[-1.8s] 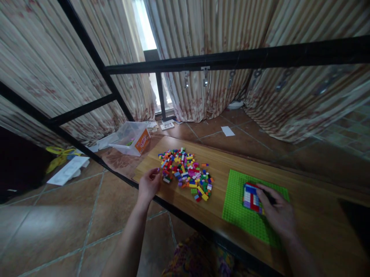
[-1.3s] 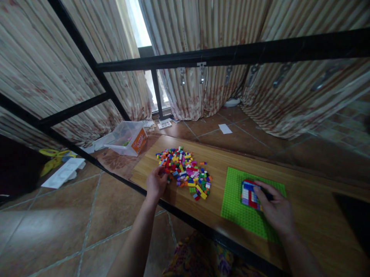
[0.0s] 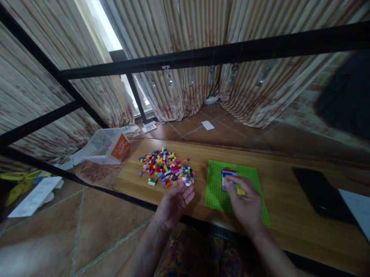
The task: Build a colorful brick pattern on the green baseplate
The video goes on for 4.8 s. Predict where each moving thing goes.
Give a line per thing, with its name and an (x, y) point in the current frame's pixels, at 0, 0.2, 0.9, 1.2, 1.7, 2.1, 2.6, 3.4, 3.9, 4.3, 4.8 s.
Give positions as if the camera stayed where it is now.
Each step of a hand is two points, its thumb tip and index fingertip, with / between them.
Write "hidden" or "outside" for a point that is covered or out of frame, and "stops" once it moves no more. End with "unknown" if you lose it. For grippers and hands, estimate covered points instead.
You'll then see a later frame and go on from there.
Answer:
orange and purple brick piece: (186, 182) (191, 187) (188, 193) (181, 194) (183, 195) (186, 195) (188, 200) (181, 198) (182, 196) (183, 198) (184, 199)
tiny white brick: (190, 183) (198, 189) (197, 195) (200, 188) stops
small white brick: (188, 183) (195, 188) (191, 194) (184, 194) (186, 195) (190, 196) (194, 195) (201, 193) (200, 191) (199, 191) hidden
left hand: (183, 185)/(184, 183) (194, 192)/(194, 187) (192, 196)/(193, 195) (184, 197)/(184, 196) (186, 198)/(187, 197) (191, 200)/(192, 199) (190, 201)/(192, 204) (183, 201)/(185, 201) (180, 202)/(183, 196) stops
right hand: (227, 185)/(225, 179) (198, 197)/(197, 188) (197, 197)/(195, 196) (201, 191)/(199, 193) (199, 191)/(195, 187) (190, 197)/(188, 198) (194, 193)/(193, 196) (202, 195)/(198, 197) (203, 190)/(200, 191) stops

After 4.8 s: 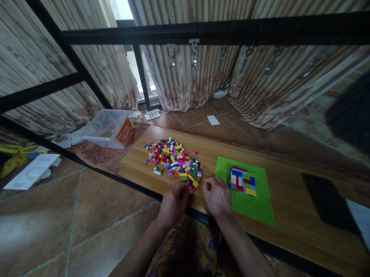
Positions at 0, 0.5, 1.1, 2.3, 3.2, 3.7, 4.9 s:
small white brick: hidden hidden (211, 180) (209, 193) (215, 193) (206, 182) (203, 181)
left hand: (186, 193)/(190, 189) (186, 193)/(190, 189) (187, 192)/(191, 189) (208, 197)/(210, 195) (216, 198)/(217, 192) (191, 192)/(192, 188) (234, 186)/(241, 175)
right hand: (208, 183)/(205, 186) (208, 183)/(205, 185) (211, 181)/(210, 178) (214, 194)/(209, 193) (219, 196)/(215, 195) (214, 183)/(210, 181) (250, 185)/(239, 172)

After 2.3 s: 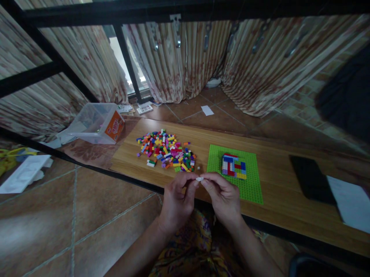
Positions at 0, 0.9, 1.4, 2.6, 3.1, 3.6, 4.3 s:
small white brick: (199, 179) (206, 180) (199, 171) (196, 170) (196, 170) (196, 170) hidden
left hand: (198, 183)/(200, 181) (206, 184)/(207, 178) (184, 181)/(184, 177) (226, 172)/(232, 161) (226, 171)/(233, 161) (186, 173)/(187, 161) (148, 168)/(146, 158)
right hand: (203, 180)/(199, 179) (209, 182)/(206, 181) (206, 171)/(203, 169) (240, 170)/(230, 159) (238, 169)/(229, 159) (246, 180)/(238, 174) (184, 182)/(180, 178)

